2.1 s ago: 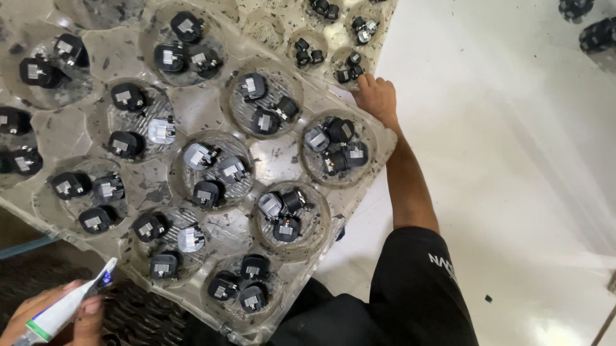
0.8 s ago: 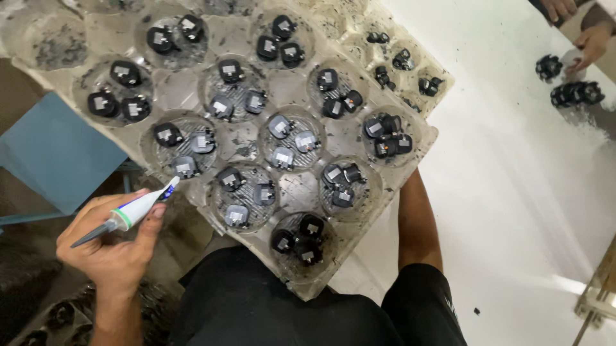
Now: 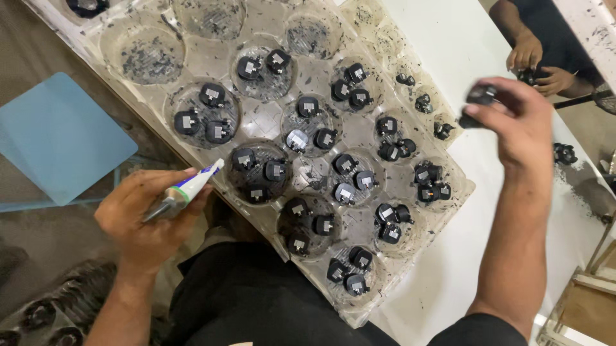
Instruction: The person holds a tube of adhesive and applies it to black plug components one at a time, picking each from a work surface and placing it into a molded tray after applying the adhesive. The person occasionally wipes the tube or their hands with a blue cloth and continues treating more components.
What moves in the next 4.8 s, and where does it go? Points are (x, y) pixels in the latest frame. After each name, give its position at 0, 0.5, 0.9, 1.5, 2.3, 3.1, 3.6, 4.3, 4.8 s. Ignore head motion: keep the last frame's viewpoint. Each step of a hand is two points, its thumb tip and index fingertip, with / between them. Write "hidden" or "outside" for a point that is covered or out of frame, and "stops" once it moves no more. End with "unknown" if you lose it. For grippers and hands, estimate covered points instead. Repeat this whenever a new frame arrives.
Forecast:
adhesive tube: (185, 190) (181, 192) (108, 171) (140, 237) (173, 256) (154, 241) (161, 242) hidden hidden
bunch of black plug components: (478, 104) (310, 30) (319, 43) stops
bunch of black plug components: hidden hidden hidden (424, 151) (450, 135) hidden hidden hidden hidden
left hand: (204, 183)/(187, 171) (197, 188)/(181, 171) (112, 182)/(111, 176) (145, 235)/(146, 242) (183, 257)/(170, 259) (165, 238)/(152, 236) (169, 239)/(157, 244) (188, 243)/(178, 246) (192, 260)/(179, 260)
right hand: (473, 112)/(482, 89) (313, 40)/(321, 4) (505, 127)/(519, 116) (419, 155)/(435, 144) (447, 141)/(457, 131) (319, 16)/outside (379, 58)/(398, 38) (425, 168)/(435, 162) (373, 137)/(375, 124)

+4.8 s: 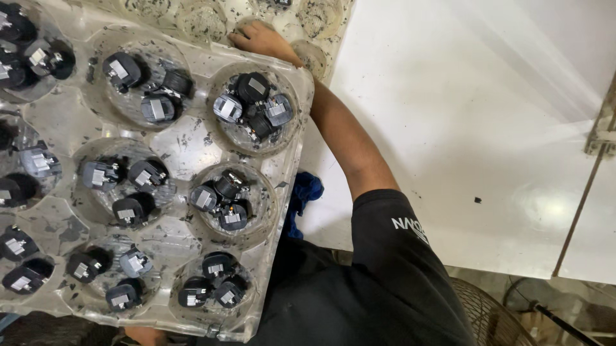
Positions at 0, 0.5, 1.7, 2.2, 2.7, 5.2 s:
adhesive tube: hidden hidden (113, 290) (93, 285) (93, 292) hidden
left hand: (157, 282)/(146, 288) (166, 283)/(153, 285) (122, 281)/(116, 284) (98, 280)/(93, 281) (99, 286)/(93, 287) (156, 299)/(145, 300)
right hand: (228, 47)/(213, 28) (244, 51)/(241, 30) outside unknown

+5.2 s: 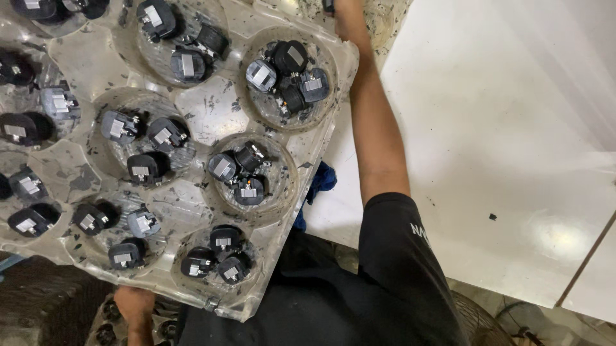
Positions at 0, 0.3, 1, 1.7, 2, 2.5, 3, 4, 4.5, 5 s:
adhesive tube: hidden hidden (96, 193) outside outside outside outside (292, 304) (246, 320) (156, 311)
black plug component: (167, 134) (167, 134) (167, 134) (167, 134) (167, 134) (167, 134) (167, 134) (103, 215) (59, 271) (76, 244)
left hand: (154, 267)/(143, 266) (159, 252)/(148, 250) (107, 193)/(100, 188) outside outside outside outside (168, 140)/(154, 112) (47, 297)/(65, 270) (72, 264)/(47, 229)

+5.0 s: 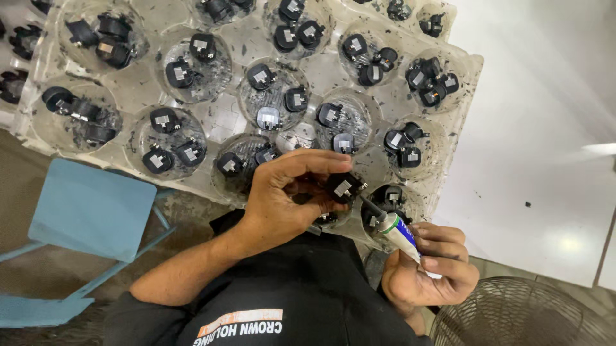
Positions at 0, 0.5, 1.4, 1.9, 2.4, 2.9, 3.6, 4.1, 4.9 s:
adhesive tube: (397, 234) (388, 235) (397, 241) (391, 240) (399, 244) (397, 244) (451, 247) (462, 239) (468, 233)
black plug component: (344, 186) (346, 185) (349, 188) (347, 187) (358, 211) (355, 209) (370, 105) (362, 121) (362, 122)
black plug component: (395, 140) (395, 140) (395, 140) (395, 140) (395, 140) (395, 140) (395, 140) (395, 140) (382, 167)
left hand: (334, 205)/(345, 169) (329, 197)/(348, 167) (341, 204)/(353, 171) (344, 207)/(352, 172) (349, 225)/(364, 195) (345, 222)/(362, 198) (369, 131)/(369, 95) (365, 141)/(352, 113) (392, 148)/(394, 132)
right hand: (406, 242)/(431, 259) (396, 243)/(421, 260) (399, 252)/(430, 266) (402, 248)/(426, 268) (408, 246)/(433, 273) (404, 250)/(430, 273) (458, 263)/(484, 280) (472, 259)/(493, 273) (484, 252)/(499, 252)

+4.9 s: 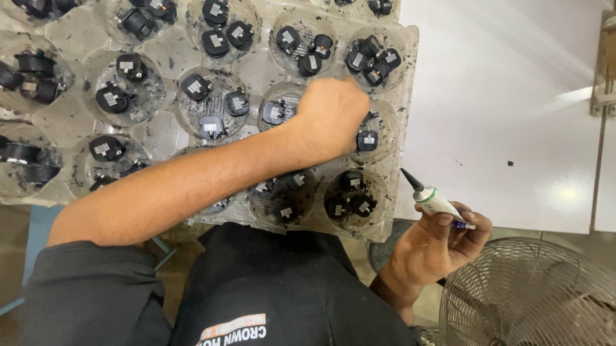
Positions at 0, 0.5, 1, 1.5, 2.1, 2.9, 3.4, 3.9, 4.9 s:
adhesive tube: (435, 204) (392, 216) (381, 215) (380, 217) (378, 219) (394, 222) (381, 215) (378, 214) (449, 233)
black plug component: (332, 153) (322, 176) (321, 168) (327, 171) (325, 171) (333, 190) (331, 191) (329, 189) (334, 186)
left hand: (350, 132)/(348, 116) (337, 201)/(326, 148) (305, 183)/(323, 145) (311, 186)/(330, 152) (318, 190)/(330, 151) (328, 209)/(344, 169) (325, 207)/(343, 171) (318, 202)/(337, 172) (334, 203)/(334, 167)
right hand: (452, 219)/(467, 216) (406, 225)/(426, 230) (386, 219)/(421, 238) (388, 222)/(421, 240) (385, 226)/(418, 242) (397, 225)/(438, 248) (385, 212)/(424, 236) (383, 217)/(417, 236) (456, 237)/(487, 247)

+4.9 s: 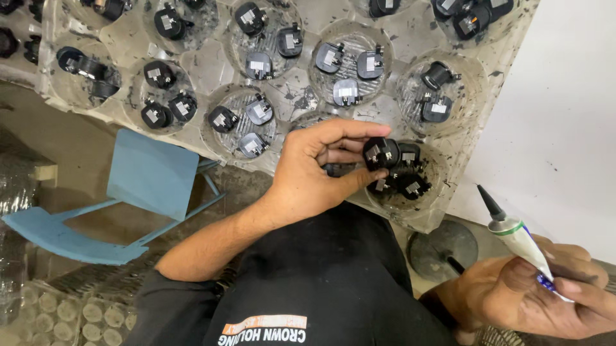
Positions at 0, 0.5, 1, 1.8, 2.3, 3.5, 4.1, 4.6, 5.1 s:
adhesive tube: (520, 242) (526, 250) (539, 244) (531, 232) (528, 230) (522, 238) (491, 249) (501, 259) (478, 254)
black plug component: (380, 154) (408, 139) (458, 113) (434, 126) (424, 116) stops
black plug component: (436, 109) (436, 109) (436, 109) (436, 109) (436, 109) (442, 194) (418, 195) (422, 206) (422, 201)
left hand: (376, 174)/(385, 130) (399, 150)/(406, 111) (450, 128)/(451, 96) (433, 133)/(410, 111) (423, 129)/(395, 108) (454, 216)/(474, 171) (421, 214)/(428, 176) (414, 219)/(430, 182) (416, 214)/(431, 180)
right hand: (530, 250)/(573, 273) (537, 265)/(575, 284) (550, 257)/(582, 277) (545, 246)/(579, 261) (544, 245)/(574, 261) (538, 252)/(563, 255) (507, 257)/(543, 276) (513, 265)/(554, 289) (470, 269)/(518, 283)

